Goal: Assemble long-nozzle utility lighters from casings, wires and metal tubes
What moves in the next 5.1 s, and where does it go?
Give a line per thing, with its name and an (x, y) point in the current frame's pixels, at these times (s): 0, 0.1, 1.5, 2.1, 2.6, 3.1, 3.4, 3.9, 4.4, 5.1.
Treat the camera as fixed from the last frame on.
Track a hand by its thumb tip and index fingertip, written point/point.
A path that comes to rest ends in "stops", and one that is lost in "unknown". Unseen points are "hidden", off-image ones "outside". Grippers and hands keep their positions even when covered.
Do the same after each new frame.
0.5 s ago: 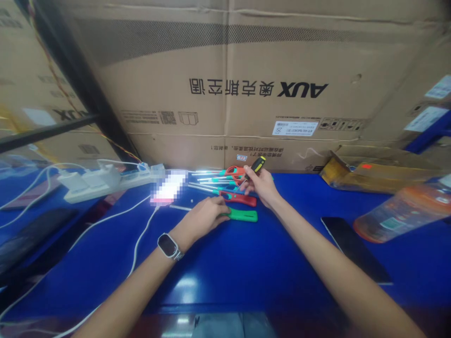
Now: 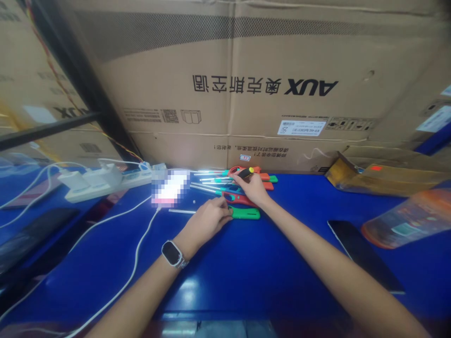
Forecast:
black and yellow screwdriver: (243, 175) (245, 175) (240, 184) (239, 179) (251, 180) (246, 174) (259, 180) (265, 180) (265, 179) (281, 176)
left hand: (232, 217)/(232, 219) (233, 219)/(233, 216) (215, 195)/(217, 198) (215, 197)/(216, 200) (216, 194)/(217, 194) (212, 193)/(214, 192) (225, 194)/(224, 193) (229, 201)/(228, 203) (236, 205)/(235, 204) (253, 218)/(256, 209)
right hand: (232, 175)/(232, 176) (233, 174)/(233, 176) (231, 184)/(229, 181) (228, 182)/(226, 179) (239, 181)/(239, 179) (233, 176)/(233, 175) (246, 182)/(244, 180) (252, 182)/(249, 186) (250, 182)/(250, 189) (267, 178)/(267, 185)

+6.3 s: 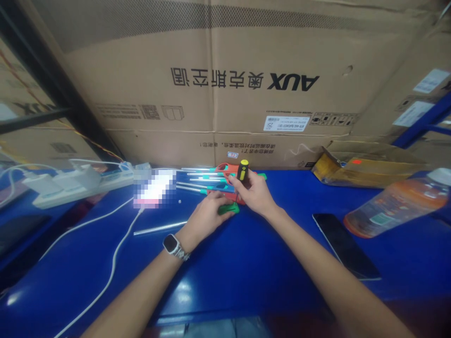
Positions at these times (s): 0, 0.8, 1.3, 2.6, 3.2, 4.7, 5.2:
left hand: (234, 212)/(235, 205) (239, 196)/(239, 196) (242, 198)/(244, 201) (238, 196)/(239, 198) (233, 213)/(232, 207) stops
right hand: (229, 179)/(226, 173) (228, 184)/(230, 183) (235, 185)/(233, 180) (230, 187)/(232, 181) (231, 183)/(244, 181) (231, 188)/(239, 185) (233, 185)/(232, 180)

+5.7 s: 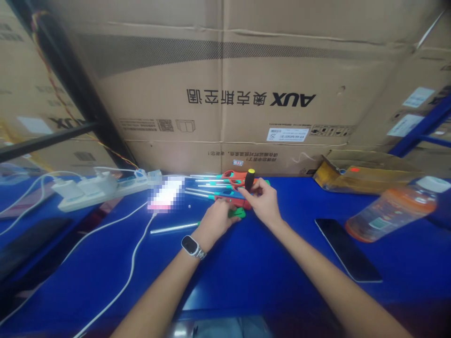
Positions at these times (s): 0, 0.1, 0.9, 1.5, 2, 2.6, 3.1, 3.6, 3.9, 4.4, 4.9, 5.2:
black and yellow screwdriver: (249, 181) (257, 177) (255, 201) stops
green long-nozzle lighter: (231, 214) (231, 213) (226, 215) (218, 219) (228, 207) (231, 204) (212, 217) (186, 228) (186, 224) (180, 226) (184, 229) (187, 231)
left hand: (239, 218)/(237, 214) (239, 218)/(237, 213) (232, 222)/(229, 209) (198, 194)/(209, 196) (177, 179)/(176, 179) (225, 186)/(231, 196) (216, 183)/(217, 195) (207, 189)/(207, 200) (205, 188)/(205, 200) (199, 188)/(199, 200) (215, 200)/(211, 211) (219, 205)/(214, 216)
right hand: (241, 188)/(254, 193) (248, 186)/(257, 191) (251, 202)/(256, 201) (219, 227)/(220, 213) (230, 213)/(232, 202) (227, 210)/(236, 205) (225, 200)/(228, 212) (210, 183)/(213, 181) (212, 180)/(215, 182) (207, 180)/(211, 180) (245, 183)/(248, 180) (252, 176)/(249, 180)

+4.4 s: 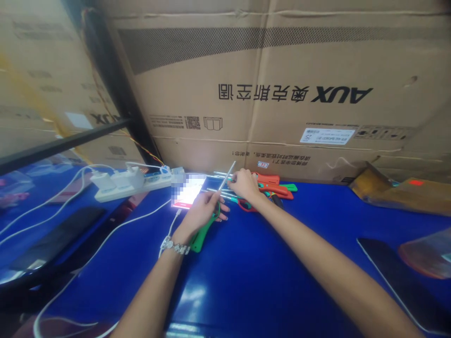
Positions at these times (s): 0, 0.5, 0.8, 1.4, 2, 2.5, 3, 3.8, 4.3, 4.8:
green long-nozzle lighter: (204, 228) (211, 234) (214, 236) (215, 234) (218, 234) (217, 234) (210, 234) (198, 236) (200, 233) (202, 236)
left hand: (224, 190)/(223, 202) (244, 205)/(237, 216) (248, 211)/(240, 222) (248, 213)/(241, 223) (250, 213)/(242, 224) (250, 214)/(241, 225) (254, 211)/(247, 216) (257, 212)/(252, 213) (256, 216)/(249, 220) (262, 210)/(258, 211)
right hand: (230, 181)/(234, 181) (278, 189)/(279, 186) (286, 182)/(280, 185) (282, 188)/(282, 192) (284, 189)/(283, 192) (284, 190)/(286, 195) (277, 197)/(274, 197) (267, 202)/(267, 205) (267, 207)/(267, 211) (267, 200)/(267, 205)

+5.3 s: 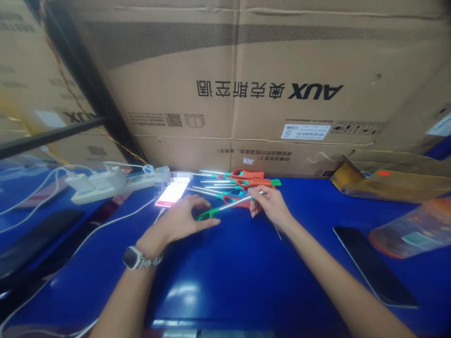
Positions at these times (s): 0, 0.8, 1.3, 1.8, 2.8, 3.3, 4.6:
green long-nozzle lighter: (204, 217) (223, 211) (216, 211) (226, 211) (231, 211) (229, 212) (228, 221)
left hand: (217, 218)/(209, 211) (232, 212)/(232, 213) (231, 212)/(232, 209) (239, 212)/(240, 218) (242, 217)/(238, 212) (238, 214)/(239, 212) (228, 191)/(233, 200)
right hand: (248, 189)/(251, 198) (234, 203)/(238, 201) (235, 204)/(235, 205) (234, 200)/(238, 202) (235, 192)/(244, 202) (236, 203)/(238, 202) (224, 212)/(223, 216)

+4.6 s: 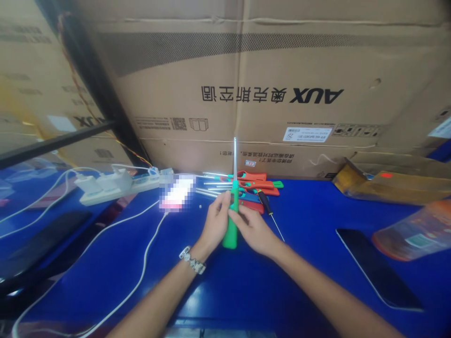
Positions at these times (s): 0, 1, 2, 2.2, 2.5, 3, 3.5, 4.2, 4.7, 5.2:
green long-nozzle lighter: (232, 222) (249, 176) (256, 178) stops
red long-nozzle lighter: (248, 206) (248, 206) (254, 205) (258, 204) (254, 205) (257, 206) (257, 206) (237, 205) stops
blue long-nozzle lighter: (247, 197) (247, 197) (254, 196) (257, 196) (252, 196) (252, 196) (252, 196) (240, 195) stops
left hand: (231, 192)/(237, 202) (232, 187)/(236, 177) (253, 207)/(255, 205) (256, 207)/(259, 204) (250, 214)/(253, 208) (199, 208)/(201, 206) (209, 193)/(210, 195) (228, 197)/(233, 198) (229, 205)/(234, 201) (226, 206)/(234, 200)
right hand: (228, 213)/(226, 217) (254, 179)/(250, 172) (266, 205)/(272, 211) (266, 202)/(273, 208) (268, 201)/(273, 203) (226, 212)/(227, 213) (230, 212)/(232, 218) (240, 203)/(242, 209) (249, 209)/(246, 202) (247, 212)/(246, 204)

